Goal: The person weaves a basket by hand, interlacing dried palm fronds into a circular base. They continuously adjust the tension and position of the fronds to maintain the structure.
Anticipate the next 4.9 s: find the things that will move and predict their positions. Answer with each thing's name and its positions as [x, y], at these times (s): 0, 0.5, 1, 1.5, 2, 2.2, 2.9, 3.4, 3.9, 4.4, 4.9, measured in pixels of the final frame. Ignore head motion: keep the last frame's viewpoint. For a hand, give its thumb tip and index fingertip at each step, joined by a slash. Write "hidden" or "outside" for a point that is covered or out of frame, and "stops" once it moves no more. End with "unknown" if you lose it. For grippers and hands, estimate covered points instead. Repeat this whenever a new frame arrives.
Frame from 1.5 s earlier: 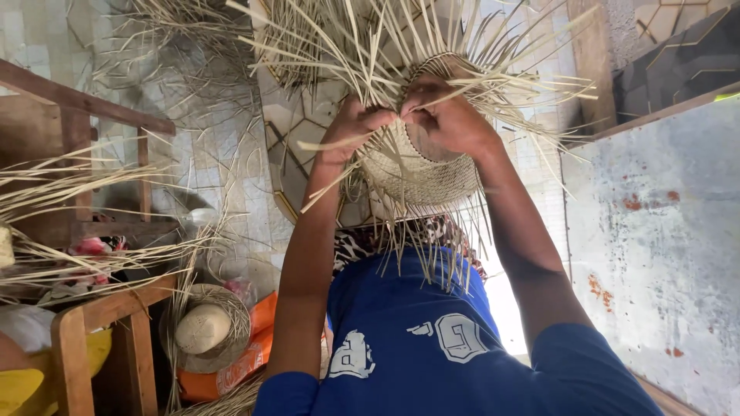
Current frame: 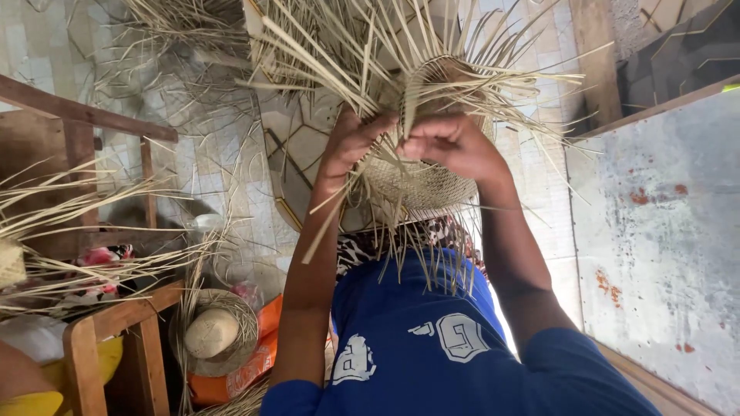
partly woven palm-frond basket: [428, 141] [427, 144] [420, 144] [411, 144] [421, 144] [425, 147] [427, 148] [418, 152] [410, 155] stops
left hand: [389, 134]/[380, 119] [392, 130]/[386, 123] [390, 127]/[380, 136] [391, 120]/[366, 139] [391, 121]/[383, 136] [395, 112]/[381, 130] [354, 159]/[346, 174] [350, 158]/[352, 165] [346, 160]/[352, 167] [339, 164]/[340, 157] [347, 167]/[352, 166]
right hand: [404, 139]/[398, 138] [438, 125]/[439, 118] [418, 112]/[413, 123] [405, 82]/[401, 72] [391, 115]/[390, 113] [383, 124]/[380, 122] [329, 229]/[324, 219] [383, 159]/[366, 128] [349, 161]/[357, 149] [344, 152]/[347, 149] [360, 145]/[348, 149]

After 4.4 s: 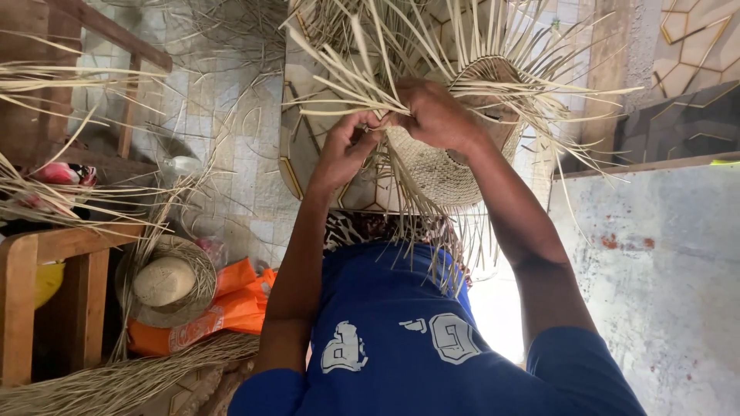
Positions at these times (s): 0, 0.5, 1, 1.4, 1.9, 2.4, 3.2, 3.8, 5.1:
left hand: [375, 132]/[379, 125] [382, 138]/[389, 137] [386, 130]/[394, 123] [382, 132]/[387, 133] [384, 123]/[385, 135] [384, 127]/[388, 134] [397, 120]/[392, 139] [407, 112]/[388, 144] [412, 106]/[401, 116]
right hand: [383, 120]/[387, 118] [401, 118]/[389, 119] [373, 122]/[389, 122] [389, 141]/[389, 137] [391, 140]/[390, 134] [407, 123]/[404, 108] [401, 125]/[397, 124] [416, 116]/[412, 116] [416, 120]/[413, 116]

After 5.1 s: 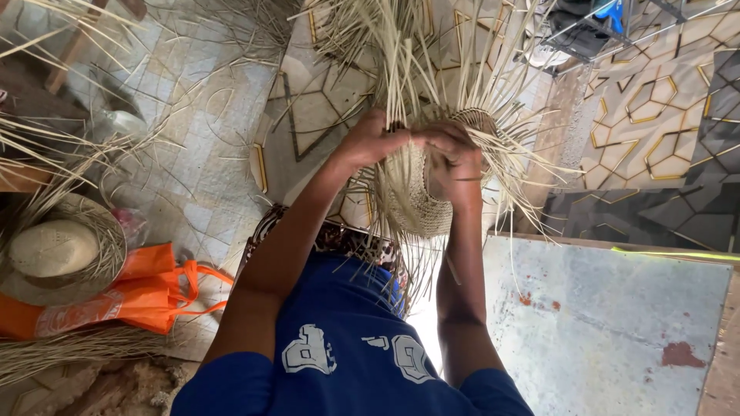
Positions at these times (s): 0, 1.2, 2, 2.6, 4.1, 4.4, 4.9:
partly woven palm-frond basket: [432, 173] [433, 172] [438, 169] [436, 169] [441, 172] [454, 175] [439, 169]
left hand: [415, 129]/[398, 136] [425, 137]/[402, 135] [432, 135]/[411, 134] [434, 133]/[418, 125] [434, 126]/[430, 140] [445, 122]/[446, 135] [438, 115]/[437, 124]
right hand: [414, 142]/[412, 138] [425, 131]/[422, 132] [431, 129]/[433, 129] [437, 117]/[439, 121] [436, 129]/[442, 121] [457, 130]/[454, 136] [458, 149]/[459, 142]

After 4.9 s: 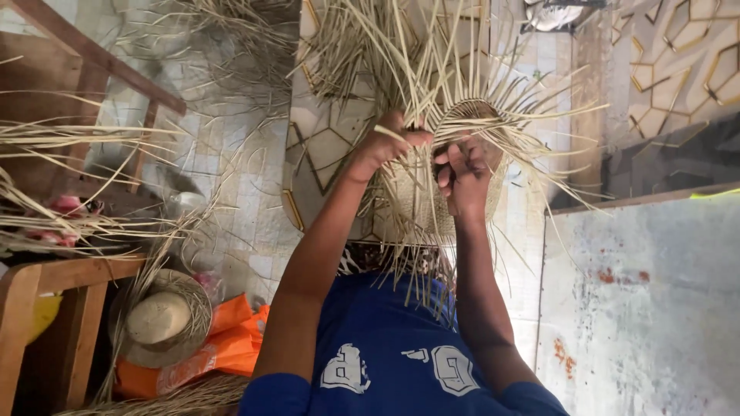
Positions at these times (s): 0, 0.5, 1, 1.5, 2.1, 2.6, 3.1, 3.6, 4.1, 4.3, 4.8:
left hand: [423, 121]/[427, 129] [438, 142]/[429, 142] [422, 143]/[415, 146] [425, 134]/[429, 133] [437, 131]/[435, 128] [426, 135]/[418, 133] [423, 137]/[425, 137] [426, 137]/[419, 140] [387, 119]/[380, 132] [373, 121]/[364, 141] [385, 151]/[386, 155]
right hand: [455, 145]/[457, 138] [444, 143]/[439, 149] [439, 74]/[434, 75] [439, 153]/[425, 135] [450, 116]/[452, 116] [451, 185]/[422, 180] [482, 118]/[464, 119] [432, 135]/[430, 132] [336, 186]/[334, 181] [336, 197]/[329, 185] [418, 154]/[403, 149]

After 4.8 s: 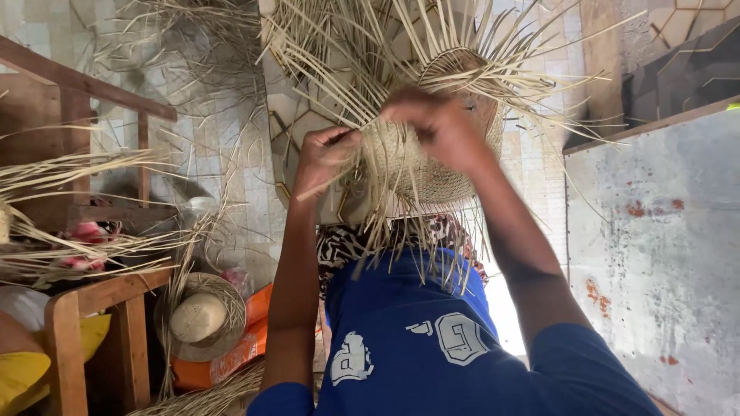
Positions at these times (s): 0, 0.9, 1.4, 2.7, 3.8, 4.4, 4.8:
left hand: [358, 132]/[362, 136] [359, 138]/[364, 130] [350, 139]/[350, 135] [367, 133]/[371, 125] [375, 133]/[381, 118] [379, 128]/[382, 106] [382, 125]/[385, 103]
right hand: [392, 131]/[374, 129] [357, 120]/[362, 126] [386, 119]/[376, 125] [366, 106]/[364, 115] [381, 110]/[371, 120] [368, 97]/[374, 105] [388, 109]/[390, 111]

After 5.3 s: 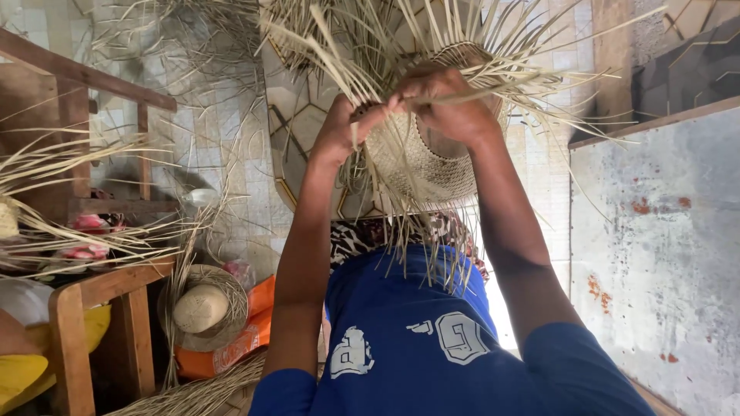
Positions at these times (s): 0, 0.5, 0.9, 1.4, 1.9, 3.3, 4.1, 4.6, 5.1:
partly woven palm-frond basket: [435, 132] [437, 130] [439, 131] [442, 130] [445, 133] [447, 133] [438, 131] [451, 125] [445, 127]
left hand: [389, 113]/[386, 118] [394, 112]/[381, 120] [400, 102]/[390, 112] [410, 105]/[403, 107] [414, 106]/[398, 102] [423, 87]/[422, 85] [413, 95]/[387, 98] [406, 96]/[411, 75] [387, 109]/[386, 94]
right hand: [402, 96]/[394, 110] [396, 106]/[397, 110] [393, 92]/[402, 95] [401, 83]/[406, 92] [414, 77]/[413, 87] [417, 59]/[421, 68] [409, 39]/[428, 50] [366, 136]/[377, 110] [372, 218]/[377, 200]

